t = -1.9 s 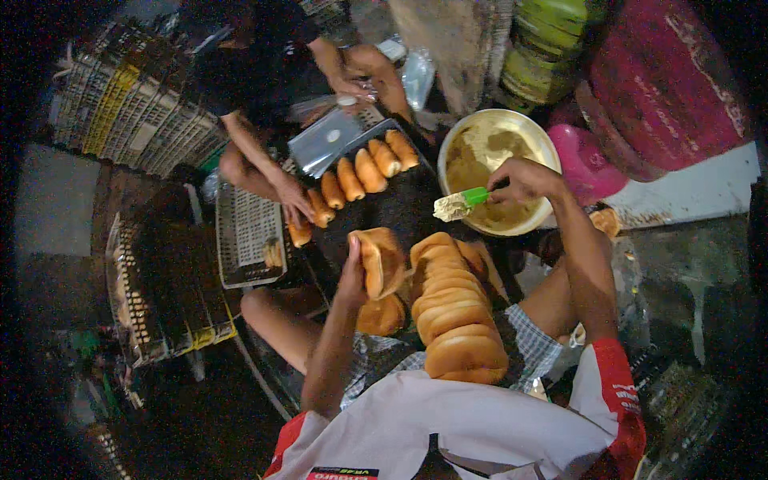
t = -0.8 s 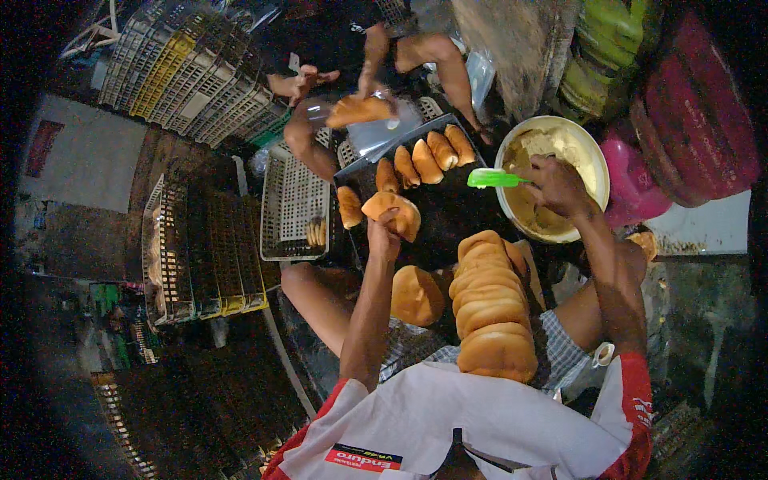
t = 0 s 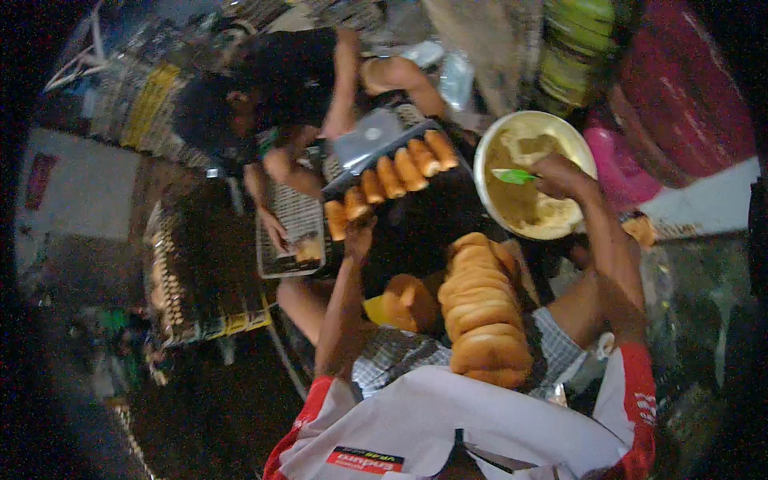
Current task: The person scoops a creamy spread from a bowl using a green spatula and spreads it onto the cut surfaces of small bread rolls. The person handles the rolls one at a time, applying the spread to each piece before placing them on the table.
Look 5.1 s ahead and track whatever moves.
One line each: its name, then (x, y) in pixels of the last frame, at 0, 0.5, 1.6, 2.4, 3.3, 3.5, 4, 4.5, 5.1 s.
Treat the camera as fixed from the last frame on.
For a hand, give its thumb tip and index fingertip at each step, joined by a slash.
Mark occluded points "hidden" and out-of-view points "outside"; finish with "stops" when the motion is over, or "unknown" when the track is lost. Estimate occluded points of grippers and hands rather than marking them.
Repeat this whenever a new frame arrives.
green spatula: (514, 176) (552, 216) (459, 211) (484, 188) (520, 121) (526, 122) (426, 178) (433, 181) (421, 233)
golden bread roll: (355, 203) (374, 192) (374, 192) (374, 192) hidden hidden hidden hidden hidden
golden bread roll: (409, 302) (424, 300) (423, 216) (397, 235) (355, 197) stops
golden bread roll: (491, 358) (491, 358) (491, 358) (491, 358) (496, 357) (457, 349) (378, 243) (346, 248) (352, 247)
left hand: (373, 217)/(365, 211) (431, 288)/(425, 265) (416, 208)/(436, 203) (395, 221)/(402, 210) (504, 376)/(512, 343) (463, 347)/(464, 316) (342, 227)/(389, 193) (325, 241)/(355, 204) (349, 229)/(374, 204)
right hand: (538, 184)/(536, 183) (554, 201)/(555, 203) (481, 214)/(469, 198) (527, 191)/(517, 175) (533, 140)/(524, 158) (531, 147)/(521, 161) (436, 220)/(424, 226) (435, 224)/(433, 215) (429, 277)/(422, 272)

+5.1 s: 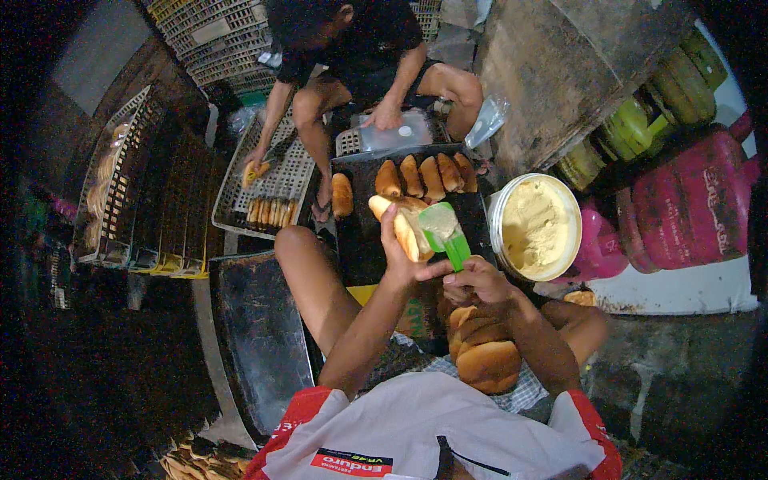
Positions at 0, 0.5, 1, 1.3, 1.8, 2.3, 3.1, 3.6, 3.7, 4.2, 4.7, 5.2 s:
green spatula: (449, 238) (553, 237) (534, 265) (515, 245) (454, 243) (462, 238) (520, 195) (533, 248) (527, 253) (536, 239) (493, 226) (454, 246)
golden bread roll: (402, 227) (396, 208) (411, 234) (433, 240) (431, 247) (403, 231) (376, 179) (431, 185) stops
golden bread roll: (488, 365) (488, 365) (488, 365) (488, 365) (488, 365) (488, 365) (488, 365) (503, 361) (499, 359) (502, 295) (467, 226) (439, 241)
left hand: (386, 208)/(415, 195) (346, 205)/(395, 176) (393, 204)/(421, 208) (402, 207)/(432, 214) (415, 214)/(433, 223) (395, 213)/(409, 214) (379, 200)/(371, 193) (498, 365)/(498, 333) (488, 364)/(490, 334) (466, 269)/(473, 251) (436, 206)/(455, 209) (414, 215)/(429, 220)
right hand: (447, 279)/(434, 274) (569, 247)/(566, 241) (547, 261)/(544, 259) (537, 251)/(527, 245) (483, 243)/(473, 231) (499, 242)/(488, 228) (537, 212)/(535, 202) (545, 248)/(544, 245) (540, 251)/(539, 248) (548, 245)/(542, 239) (512, 233)/(514, 233) (487, 242)/(475, 231)

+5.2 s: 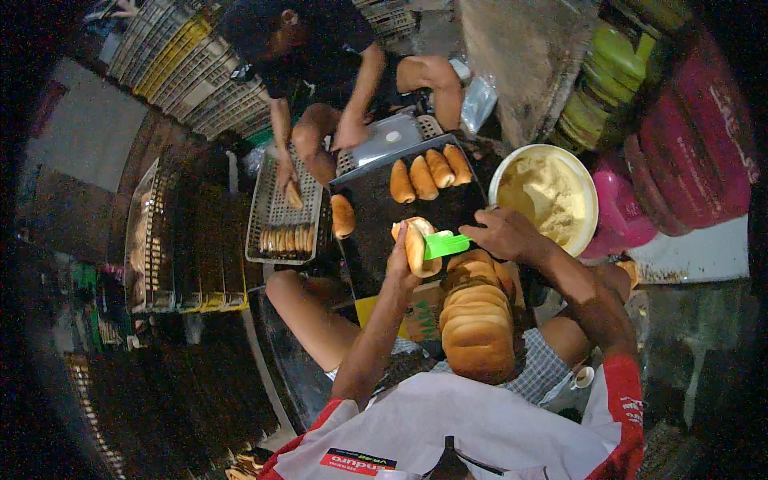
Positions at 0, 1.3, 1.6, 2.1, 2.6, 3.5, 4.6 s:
green spatula: (446, 245) (512, 198) (538, 226) (543, 234) (480, 215) (483, 189) (521, 205)
golden bread roll: (418, 246) (422, 200) (422, 200) (422, 200) (422, 200) (422, 200) hidden
golden bread roll: (480, 353) (480, 353) (496, 350) (484, 336) (444, 250) (376, 227) (392, 194)
left hand: (404, 221)/(424, 222) (451, 245)/(442, 233) (488, 356)/(483, 328) (488, 347)/(480, 292) (422, 224)/(447, 225) (373, 223)/(370, 214) (444, 287)/(433, 276)
right hand: (482, 235)/(467, 226) (546, 203)/(544, 208) (548, 224)/(550, 221) (560, 227)/(558, 224) (509, 226)/(503, 217) (512, 199)/(503, 183) (536, 211)/(540, 213)

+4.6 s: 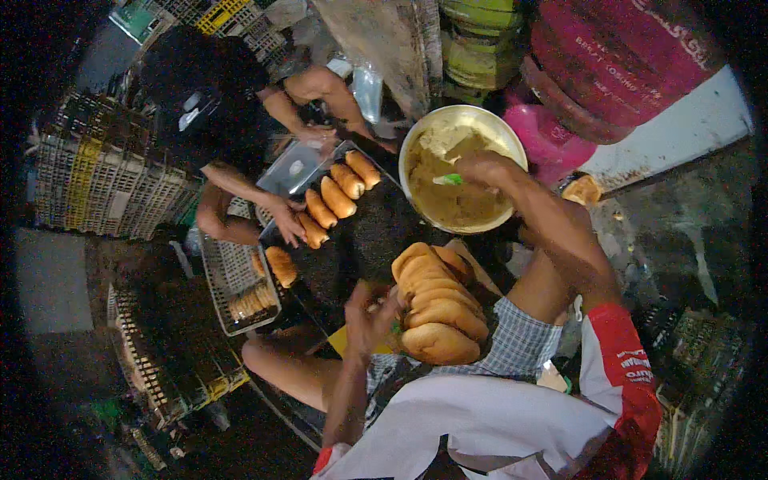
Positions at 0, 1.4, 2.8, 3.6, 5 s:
green spatula: (449, 180) (394, 243) (457, 176) (489, 195) (405, 188)
golden bread roll: (440, 343) (371, 261) (323, 222) (323, 222) hidden
golden bread roll: hidden (453, 326) (453, 326) (446, 312) (343, 271)
left hand: (395, 299)/(385, 289) (349, 243)/(371, 234) (387, 263)/(372, 249) (466, 324)/(447, 268) (354, 262)/(351, 257)
right hand: (467, 180)/(472, 180) (420, 230)/(408, 225) (480, 182)/(481, 180) (504, 187)/(502, 181) (434, 186)/(422, 175)

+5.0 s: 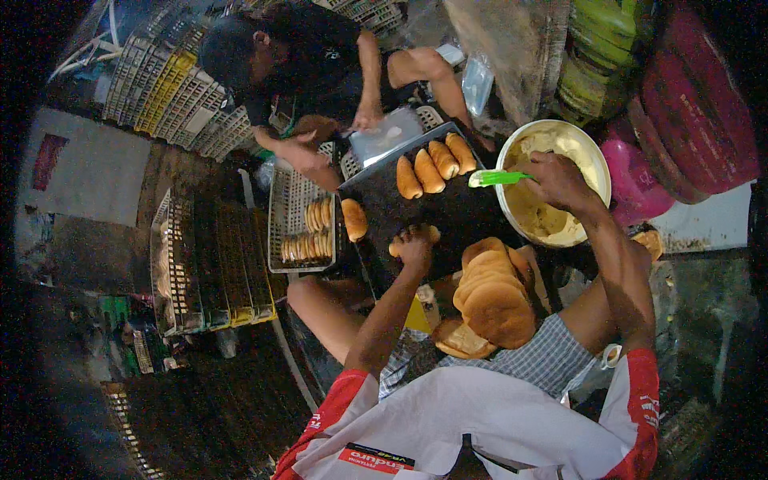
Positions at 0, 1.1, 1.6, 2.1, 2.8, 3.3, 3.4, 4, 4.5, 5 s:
green spatula: (498, 178) (549, 213) (514, 190) (485, 208) (454, 231) (495, 173) (498, 172) (509, 178) (543, 215) (523, 198)
golden bread roll: (414, 240) (323, 142) (323, 142) (323, 142) hidden hidden hidden hidden hidden hidden
golden bread roll: (499, 314) (507, 312) (450, 263) (449, 233) (410, 236) (415, 220) (428, 232) (407, 172) stops
golden bread roll: hidden hidden (504, 306) (504, 306) (504, 306) (504, 306) (504, 306) (504, 306) (512, 307) (448, 222)
left hand: (422, 236)/(420, 230) (525, 323)/(535, 293) (409, 241)/(466, 230) (406, 207)/(441, 203) (414, 218)/(431, 211) (423, 224)/(417, 211) (430, 232)/(429, 219) (436, 231)/(424, 214) (529, 339)/(531, 299) (405, 216)/(444, 197)
right hand: (525, 184)/(517, 171) (562, 205)/(559, 203) (538, 199)/(538, 197) (503, 214)/(516, 212) (492, 225)/(471, 211) (528, 183)/(518, 166) (531, 179)/(522, 164) (532, 182)/(534, 178) (555, 202)/(558, 203) (549, 199)/(552, 205)

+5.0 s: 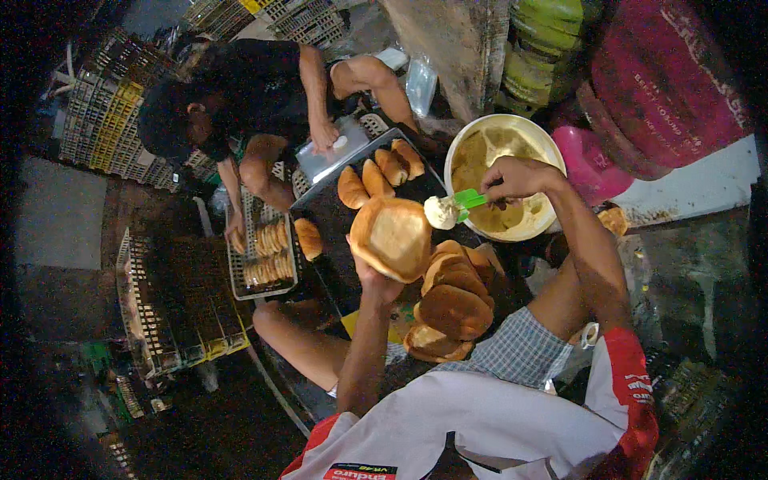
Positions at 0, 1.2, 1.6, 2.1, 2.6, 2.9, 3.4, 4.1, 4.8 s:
green spatula: (463, 202) (406, 244) (429, 228) (460, 177) (497, 193) (485, 198) (455, 212) (412, 239) (448, 188)
golden bread roll: (391, 239) (382, 262) (362, 240) (382, 239) (364, 200) stops
golden bread roll: (455, 312) (455, 312) (455, 312) (455, 312) (455, 312) (469, 306) (410, 266) (366, 245) (382, 246)
left hand: (349, 239)/(384, 214) (360, 242)/(383, 233) (361, 229)/(367, 222) (389, 237)/(385, 231) (475, 303)/(439, 263) (495, 317)/(475, 274) (369, 240)/(410, 236) (376, 239)/(383, 233) (389, 245)/(381, 236)
right hand: (490, 198)/(494, 203) (440, 226)/(431, 223) (463, 215)/(458, 207) (493, 177)/(484, 165) (513, 197)/(513, 191) (517, 200)/(517, 198) (483, 209)/(479, 208) (444, 225)/(435, 215) (481, 185)/(472, 175)

